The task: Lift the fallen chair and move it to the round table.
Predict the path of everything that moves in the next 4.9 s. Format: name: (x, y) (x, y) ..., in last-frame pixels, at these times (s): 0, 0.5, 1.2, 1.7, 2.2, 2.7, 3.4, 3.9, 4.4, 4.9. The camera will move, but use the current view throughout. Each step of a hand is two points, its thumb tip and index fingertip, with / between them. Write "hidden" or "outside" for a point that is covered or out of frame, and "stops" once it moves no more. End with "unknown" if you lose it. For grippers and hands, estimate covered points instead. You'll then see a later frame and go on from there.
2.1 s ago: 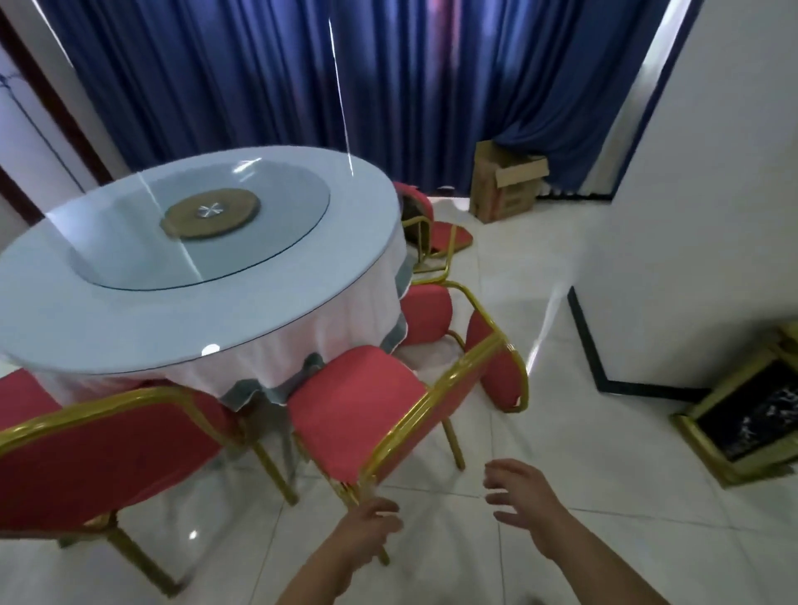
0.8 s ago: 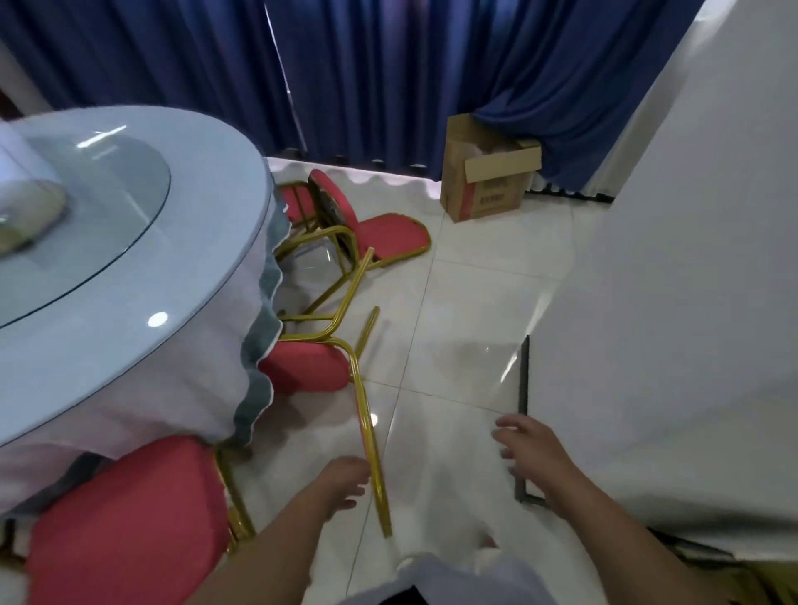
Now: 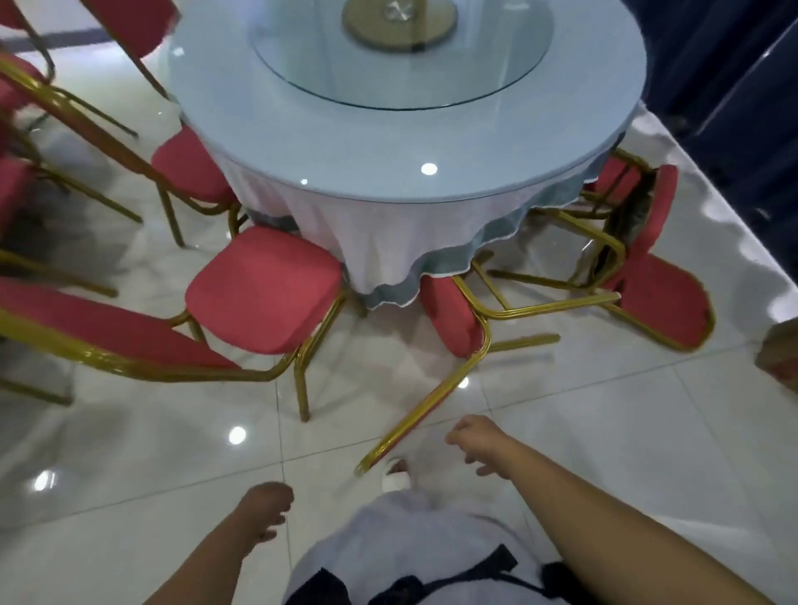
red chair with gold frame: (459, 331) (459, 331) (462, 323) (464, 323) (495, 300) (531, 272) (510, 319) (500, 325) (371, 358) (371, 358)
left hand: (292, 503)/(293, 508) (343, 504)/(346, 501) (382, 444)/(388, 468) (392, 440)/(390, 438) (449, 377)/(446, 392) (476, 398)/(485, 370) (492, 398)/(496, 391) (541, 394)/(548, 369) (780, 340)/(767, 319) outside
right hand: (447, 439)/(449, 436) (434, 406)/(436, 405) (438, 413)/(422, 398) (442, 409)/(433, 405) (487, 368)/(456, 368) (604, 301)/(583, 300) (636, 365)/(630, 361) (643, 379)/(640, 364) outside/(797, 333) outside

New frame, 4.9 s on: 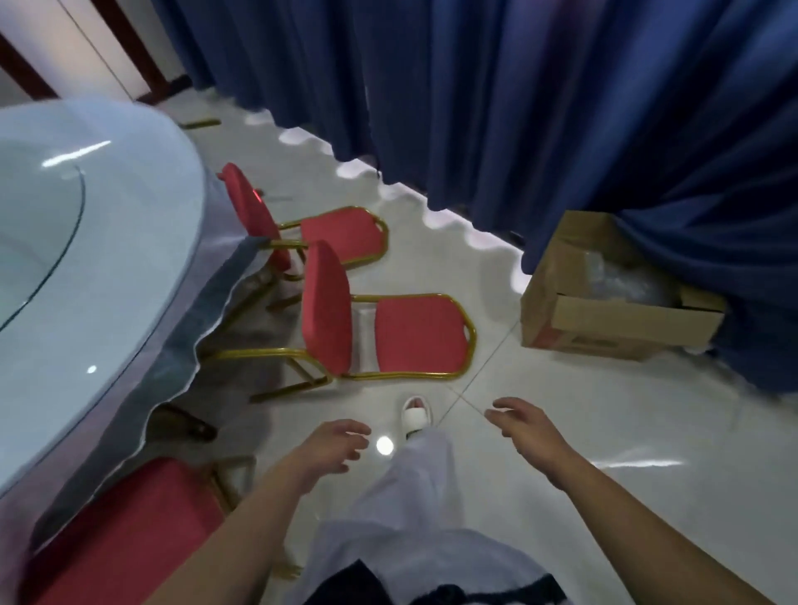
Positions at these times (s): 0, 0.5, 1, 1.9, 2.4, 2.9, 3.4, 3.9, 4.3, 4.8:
red chair with gold frame: (343, 324) (343, 324) (343, 324) (404, 340) (407, 319) (394, 245) (330, 231) (346, 225) (378, 211) (407, 213)
left hand: (366, 443)/(372, 437) (408, 322)/(409, 329) (444, 311)/(447, 310) (428, 360)/(439, 371) (435, 356)/(449, 366) (439, 327)/(454, 330) (379, 333)/(394, 333) (390, 324)/(407, 326) (433, 305)/(453, 301) (477, 315)/(488, 308)
right hand: (485, 410)/(489, 405) (561, 313)/(562, 317) (538, 269)/(542, 273) (481, 343)/(490, 351) (478, 309)/(479, 321) (488, 242)/(494, 246) (409, 211)/(409, 221) (425, 183)/(419, 182) (470, 173)/(457, 168) (505, 190)/(484, 190)

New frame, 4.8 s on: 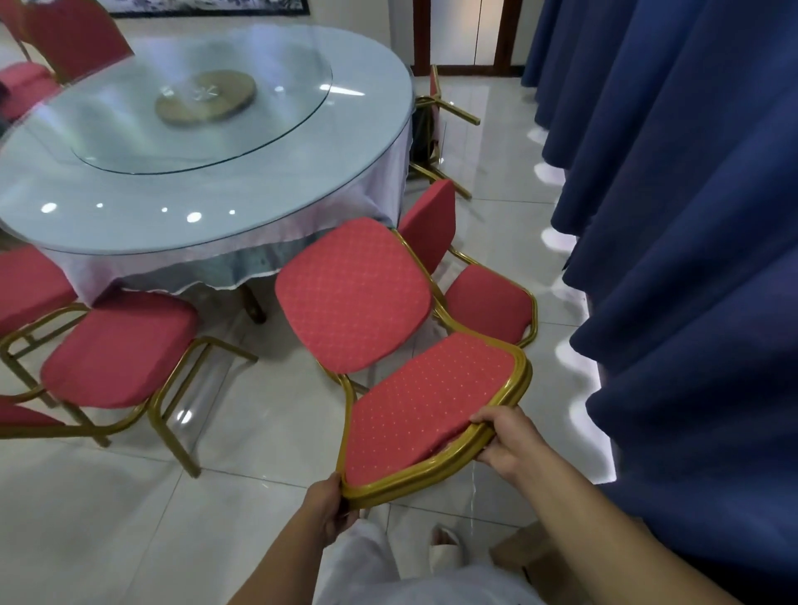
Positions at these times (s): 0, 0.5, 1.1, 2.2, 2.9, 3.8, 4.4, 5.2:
red chair with gold frame: (384, 337) (373, 359) (314, 385) (226, 506) (259, 450) (280, 360) stops
left hand: (341, 481)/(355, 488) (433, 556)/(404, 480) outside/(267, 550) outside (182, 557)/(213, 531) (291, 299)/(296, 290) (448, 302)/(454, 300) (465, 256)/(471, 260)
right hand: (469, 424)/(468, 397) (435, 484)/(444, 446) (374, 496)/(373, 481) (291, 501)/(298, 503) (304, 488)/(314, 482) (426, 362)/(433, 342) (557, 332)/(559, 330) (585, 293)/(586, 288)

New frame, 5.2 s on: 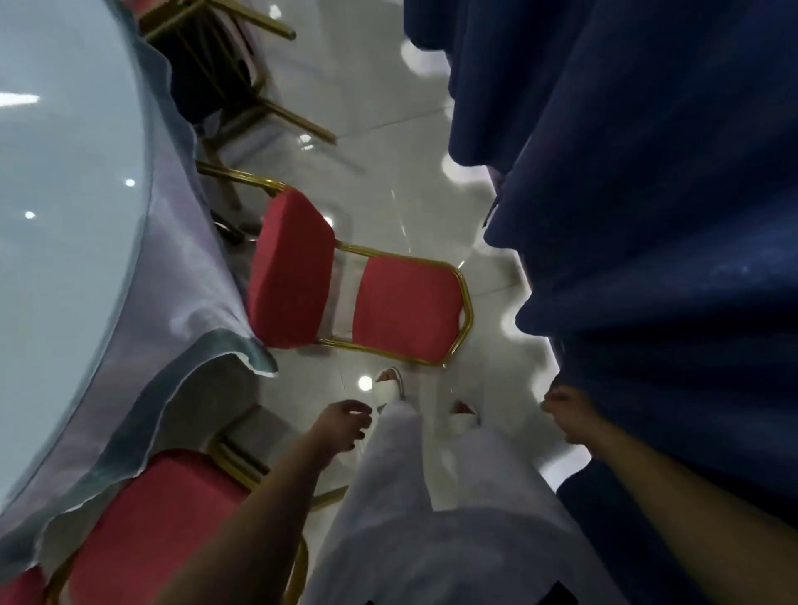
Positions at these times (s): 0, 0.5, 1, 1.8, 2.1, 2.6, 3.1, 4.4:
red chair with gold frame: (327, 287) (327, 287) (368, 297) (371, 281) (383, 281) (385, 242) (377, 202) (345, 214)
left hand: (360, 422)/(372, 418) (387, 354)/(388, 358) (371, 339)/(387, 349) (370, 319)/(382, 330) (384, 323)/(397, 336) (426, 302)/(426, 301) (385, 261)/(390, 264) (364, 308)/(368, 294)
right hand: (544, 412)/(545, 410) (456, 352)/(462, 348) (464, 329)/(472, 335) (453, 328)/(449, 330) (479, 336)/(475, 337) (530, 323)/(532, 319) (505, 243)/(508, 246) (424, 142)/(405, 134)

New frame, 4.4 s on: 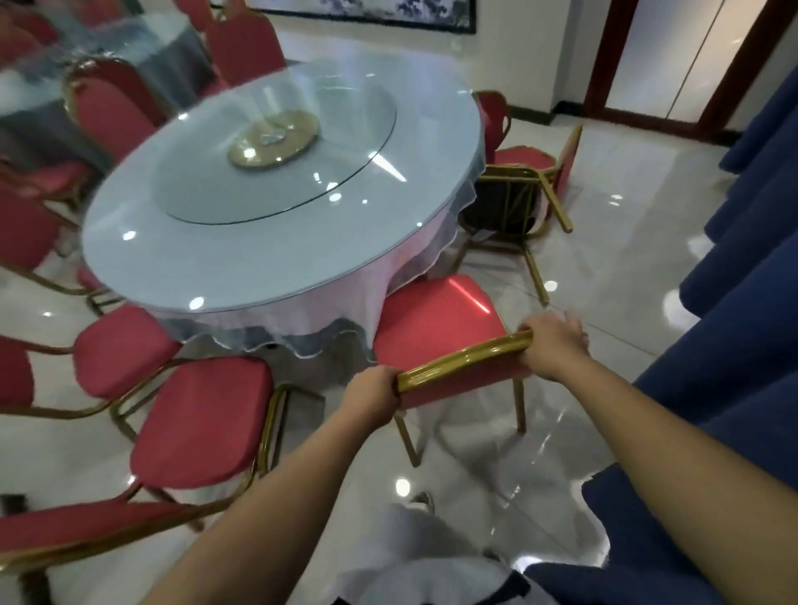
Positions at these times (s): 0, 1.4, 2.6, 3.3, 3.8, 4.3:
red chair with gold frame: (517, 200) (517, 200) (517, 200) (504, 194) (491, 218) (514, 189)
left hand: (393, 395)/(404, 391) (584, 199)/(587, 196) (653, 55)/(651, 59) (610, 90)/(602, 99) (581, 127)/(577, 130) (608, 72)/(603, 71)
right hand: (521, 353)/(514, 338) (611, 183)/(607, 189) (716, 44)/(712, 47) (692, 62)/(690, 62) (636, 86)/(635, 89) (644, 43)/(638, 51)

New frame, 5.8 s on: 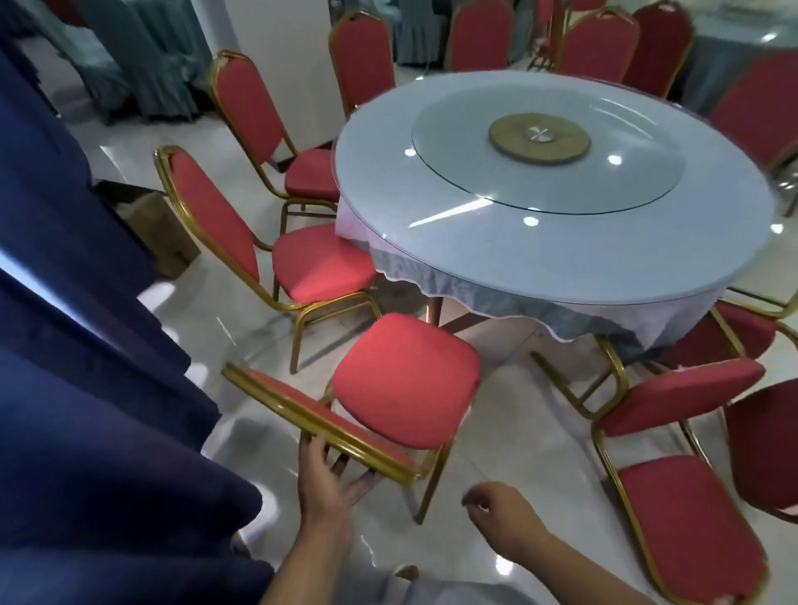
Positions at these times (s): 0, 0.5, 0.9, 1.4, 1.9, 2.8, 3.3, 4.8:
red chair with gold frame: (389, 399) (363, 380) stops
red chair with gold frame: (673, 443) (673, 443) (673, 443) (673, 443) (673, 443) (673, 443) (710, 502) (604, 409)
left hand: (330, 424)/(332, 406) (458, 427)/(440, 396) (785, 493)/(792, 490) (760, 499)/(756, 506) (782, 479)/(787, 485) (664, 563)/(652, 573) (700, 561)/(697, 576) outside
right hand: (471, 509)/(456, 497) (608, 556)/(598, 556) outside outside outside (750, 543)/(766, 543) outside outside

